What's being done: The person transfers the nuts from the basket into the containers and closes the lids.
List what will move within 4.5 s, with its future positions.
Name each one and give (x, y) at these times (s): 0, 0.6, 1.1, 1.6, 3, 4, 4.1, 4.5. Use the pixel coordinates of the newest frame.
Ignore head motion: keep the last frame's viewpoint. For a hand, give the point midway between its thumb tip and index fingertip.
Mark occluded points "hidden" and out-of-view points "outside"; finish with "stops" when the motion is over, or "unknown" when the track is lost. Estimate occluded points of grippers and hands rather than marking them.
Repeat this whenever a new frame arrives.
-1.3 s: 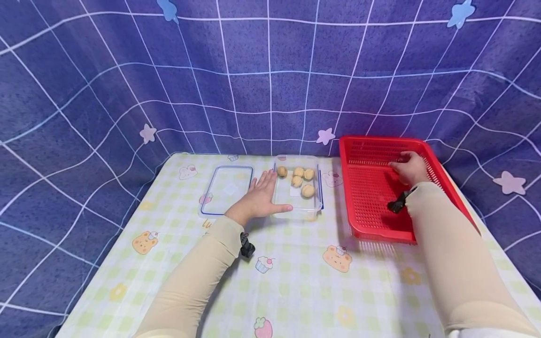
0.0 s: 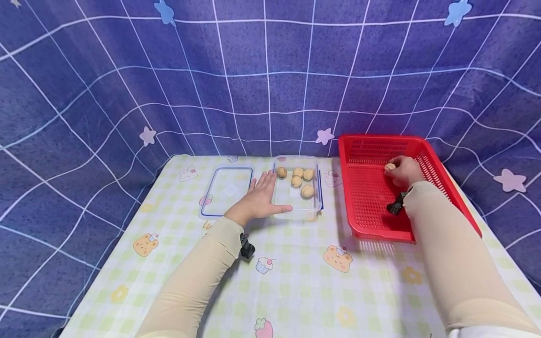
round tan nut: (390, 167) (388, 162) (385, 158) (381, 153) (357, 139) (339, 137) (337, 137) (330, 137)
right hand: (382, 168) (379, 164) (377, 159) (373, 154) (349, 140) (331, 137) (328, 138) (322, 137)

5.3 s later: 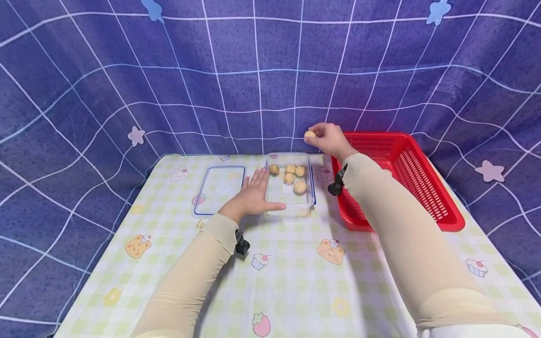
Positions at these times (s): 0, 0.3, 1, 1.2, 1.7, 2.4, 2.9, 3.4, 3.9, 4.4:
round tan nut: (309, 135) (306, 137) (299, 143) (300, 145) (299, 150) (301, 180) stops
right hand: (302, 136) (298, 139) (292, 144) (292, 147) (291, 152) (292, 152) (302, 140) (331, 133) (353, 139) (368, 147)

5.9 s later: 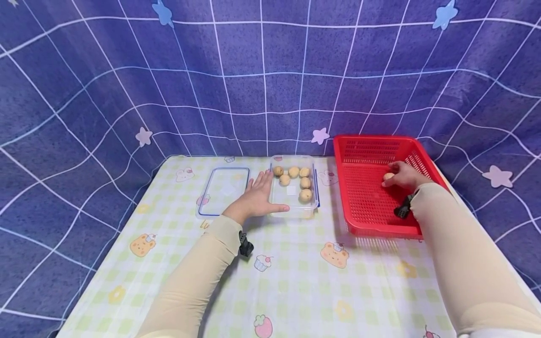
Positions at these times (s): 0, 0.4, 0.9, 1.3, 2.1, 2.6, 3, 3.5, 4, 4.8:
round tan nut: (389, 177) (383, 175) (383, 170) (384, 165) (377, 152) (364, 146) (356, 143) (342, 137) (329, 133) (314, 131)
right hand: (380, 175) (378, 178) (378, 173) (379, 167) (370, 153) (357, 148) (349, 145) (336, 140) (323, 136) (308, 133)

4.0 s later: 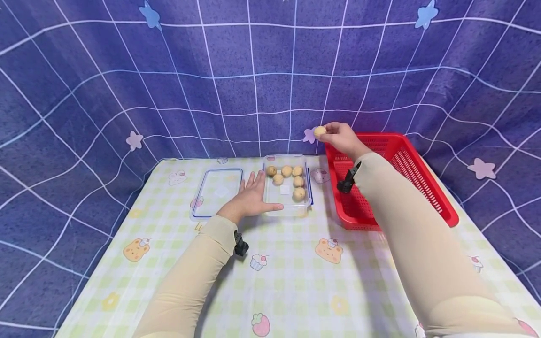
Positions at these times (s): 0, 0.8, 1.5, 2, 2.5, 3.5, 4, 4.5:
round tan nut: (320, 131) (304, 130) (293, 142) (290, 149) (288, 152) (280, 190) stops
right hand: (314, 135) (299, 132) (289, 144) (286, 151) (284, 154) (286, 154) (292, 144) (294, 143)

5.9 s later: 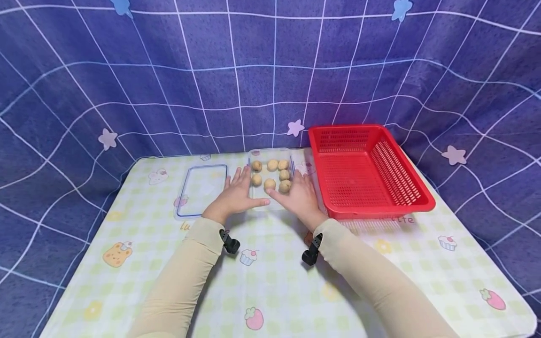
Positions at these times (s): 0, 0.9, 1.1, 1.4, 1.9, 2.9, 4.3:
clear lid with blue rim: (203, 191) (203, 191) (203, 191) (203, 191) (203, 191) (203, 191) (202, 177)
left hand: (253, 183) (246, 183) (246, 182) (234, 174) (179, 165) (168, 168) (154, 160)
right hand: (278, 179) (270, 180) (270, 180) (265, 168) (233, 154) (214, 172) (219, 159)

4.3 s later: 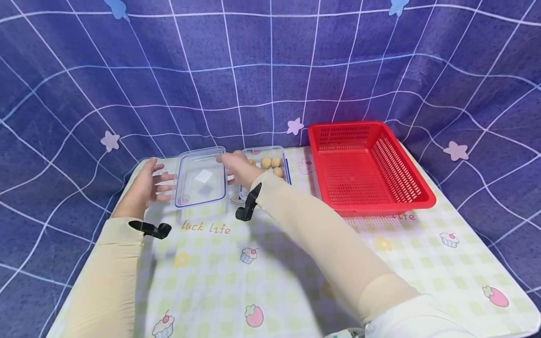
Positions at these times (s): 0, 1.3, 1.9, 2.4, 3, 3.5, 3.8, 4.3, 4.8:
clear lid with blue rim: (201, 177) (246, 158) (260, 158) (265, 161) (270, 160) (269, 159) (267, 156) stops
left hand: (155, 161) (194, 145) (211, 145) (222, 147) (236, 152) (235, 151) (232, 148) stops
right hand: (218, 159) (265, 143) (277, 144) (282, 147) (286, 147) (286, 143) (290, 137) (290, 137) (285, 141)

